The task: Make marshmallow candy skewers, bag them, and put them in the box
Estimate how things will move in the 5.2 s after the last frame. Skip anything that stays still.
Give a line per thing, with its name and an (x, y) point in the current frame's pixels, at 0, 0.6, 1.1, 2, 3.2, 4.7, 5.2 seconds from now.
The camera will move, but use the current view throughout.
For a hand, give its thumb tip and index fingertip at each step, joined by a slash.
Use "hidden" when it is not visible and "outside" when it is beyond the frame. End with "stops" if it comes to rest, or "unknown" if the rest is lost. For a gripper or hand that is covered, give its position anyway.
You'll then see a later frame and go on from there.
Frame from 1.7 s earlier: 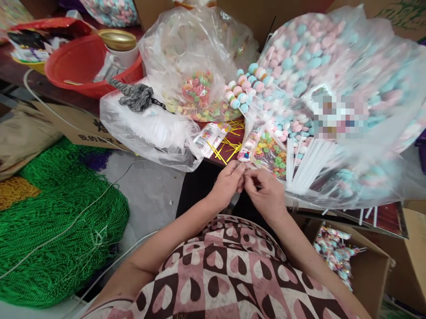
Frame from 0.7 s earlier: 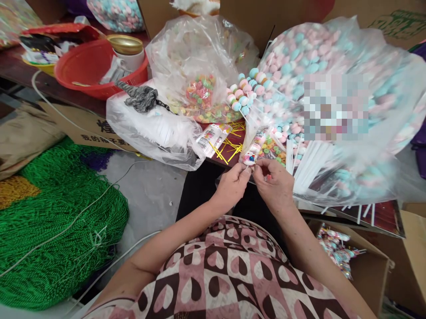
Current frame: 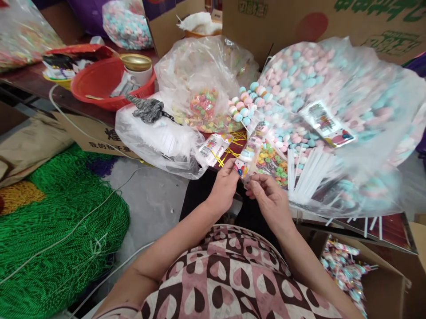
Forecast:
wrapped marshmallow skewer: (248, 155) (242, 152) (254, 150) (251, 155) (215, 137) (229, 147) (239, 148)
left hand: (246, 166)/(246, 166) (244, 173)/(243, 181) (247, 170)/(249, 174) (268, 176)/(261, 190) (217, 154)/(217, 163) unknown
right hand: (249, 182)/(246, 181) (254, 181)/(250, 182) (263, 182)/(256, 171) (273, 180)/(265, 180) (230, 156)/(225, 156) (232, 164)/(229, 165) (234, 164)/(236, 169)

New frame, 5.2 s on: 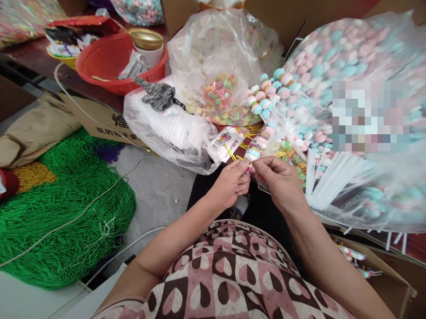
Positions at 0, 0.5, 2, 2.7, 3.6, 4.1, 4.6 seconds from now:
wrapped marshmallow skewer: (260, 144) (283, 160) (267, 153) (272, 166) (282, 171) (345, 246) hidden
gold twist tie: (250, 165) (265, 180) hidden hidden hidden hidden hidden
left hand: (253, 155)/(250, 170) (268, 175)/(259, 193) (242, 143)/(269, 163) (267, 162)/(274, 168) (279, 182)/(281, 162) (306, 220)/(314, 190) (271, 168)/(275, 164)
right hand: (253, 162)/(253, 167) (266, 178)/(256, 173) (276, 159)/(272, 163) (276, 174)/(271, 177) (300, 173)/(293, 179) (379, 235)/(361, 232) outside

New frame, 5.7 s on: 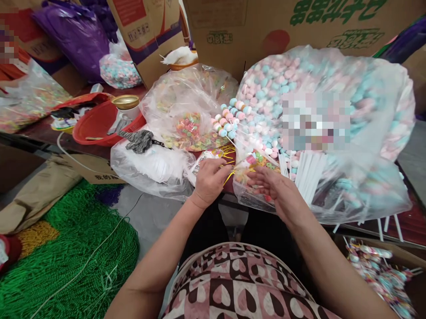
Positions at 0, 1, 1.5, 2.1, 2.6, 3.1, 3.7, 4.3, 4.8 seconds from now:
pastel marshmallow skewer: hidden hidden outside (413, 182) (382, 193) (315, 200) (366, 178) (251, 200) (285, 164)
clear printed candy wrapper: (204, 162) (262, 188) (294, 201) (277, 190) (267, 191) (260, 189) (262, 193) (267, 201) (264, 195)
left hand: (226, 169)/(231, 167) (249, 177)/(244, 186) (287, 193)/(277, 196) (271, 175)/(256, 187) (249, 170)/(246, 186) (245, 175)/(240, 188) (245, 180)/(243, 187) (255, 189)/(251, 194) (244, 179)/(242, 190)
right hand: (261, 171)/(252, 171) (276, 183)/(277, 190) (325, 198)/(319, 225) (395, 208)/(387, 216) (401, 234)/(392, 234) (357, 235)/(349, 233) (368, 223)/(362, 222) (289, 210)/(282, 216) (309, 197)/(300, 201)

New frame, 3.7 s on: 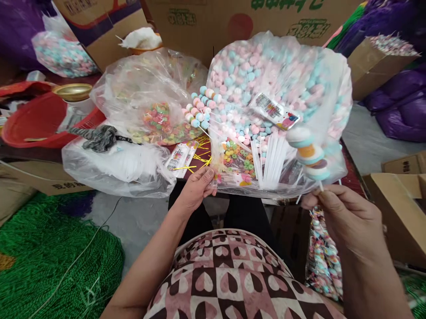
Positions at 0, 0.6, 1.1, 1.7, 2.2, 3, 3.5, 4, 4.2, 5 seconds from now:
pastel marshmallow skewer: (309, 153) (217, 187) (244, 148) (240, 141) (265, 122) (247, 133) (233, 149) (225, 151) (210, 164) (240, 171)
clear printed candy wrapper: (232, 179) (236, 186) (233, 180) (236, 181) (233, 179) (231, 180) (229, 182) (228, 186) (231, 194) (204, 175)
left hand: (215, 169)/(216, 177) (225, 176)/(224, 182) (214, 168)/(215, 180) (217, 171)/(214, 184) (216, 171)/(215, 187) (212, 174)/(214, 182) (211, 175)/(217, 181) (211, 176)/(218, 181) (217, 183)/(223, 186) (192, 166)/(194, 179)
right hand: (315, 192)/(311, 191) (255, 191)/(250, 198) (269, 177)/(264, 181) (269, 175)/(260, 181) (271, 170)/(263, 178) (266, 173)/(260, 165) (247, 173)/(240, 168) (235, 186)/(231, 176) (227, 194)/(223, 187) (292, 193)/(285, 185)

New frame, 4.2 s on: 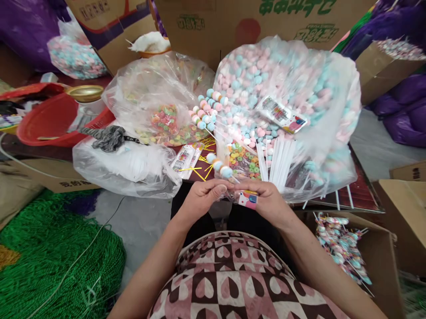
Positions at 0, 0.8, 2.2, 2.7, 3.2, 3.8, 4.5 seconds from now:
pastel marshmallow skewer: (220, 166) (253, 173) (250, 188) (249, 191) (249, 191) (240, 199) (223, 178)
clear printed candy wrapper: (238, 196) (211, 176) (217, 183) (218, 184) (219, 184) (223, 194) (208, 168)
left hand: (225, 185)/(230, 188) (199, 167)/(200, 180) (204, 170)/(204, 179) (203, 171)/(204, 181) (205, 173)/(209, 179) (208, 179)/(215, 180) (192, 164)/(206, 145)
right hand: (234, 196)/(230, 189) (303, 197)/(296, 189) (283, 204)/(276, 200) (281, 205)/(275, 202) (282, 205)/(276, 203) (271, 207)/(268, 208) (249, 198)/(243, 201)

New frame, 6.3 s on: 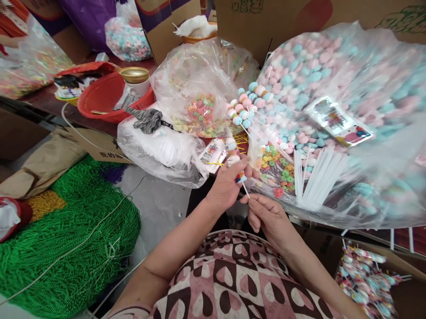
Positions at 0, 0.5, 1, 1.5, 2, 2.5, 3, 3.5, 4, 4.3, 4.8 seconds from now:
pastel marshmallow skewer: (234, 159) (233, 160) (242, 150) (255, 158) (254, 160) (251, 156) (253, 156) (255, 161) (253, 149) (254, 155) (250, 149)
clear printed candy wrapper: (234, 159) (232, 158) (242, 150) (255, 158) (254, 160) (251, 156) (253, 157) (255, 161) (252, 153) (253, 156) (250, 149)
left hand: (246, 157)/(248, 161) (239, 151)/(244, 155) (254, 170)/(251, 170) (257, 177)/(256, 179) (258, 177)/(254, 181) (253, 171)/(252, 176) (252, 176)/(253, 181) (250, 181)/(252, 173) unknown
right hand: (248, 198)/(241, 202) (246, 196)/(239, 198) (252, 189)/(244, 193) (262, 174)/(255, 171) (262, 174)/(258, 175) (261, 178)/(256, 175) (256, 176)/(252, 174) (255, 183)/(251, 185) (247, 191)/(243, 189) (246, 190)/(246, 196) (262, 186)/(256, 187)

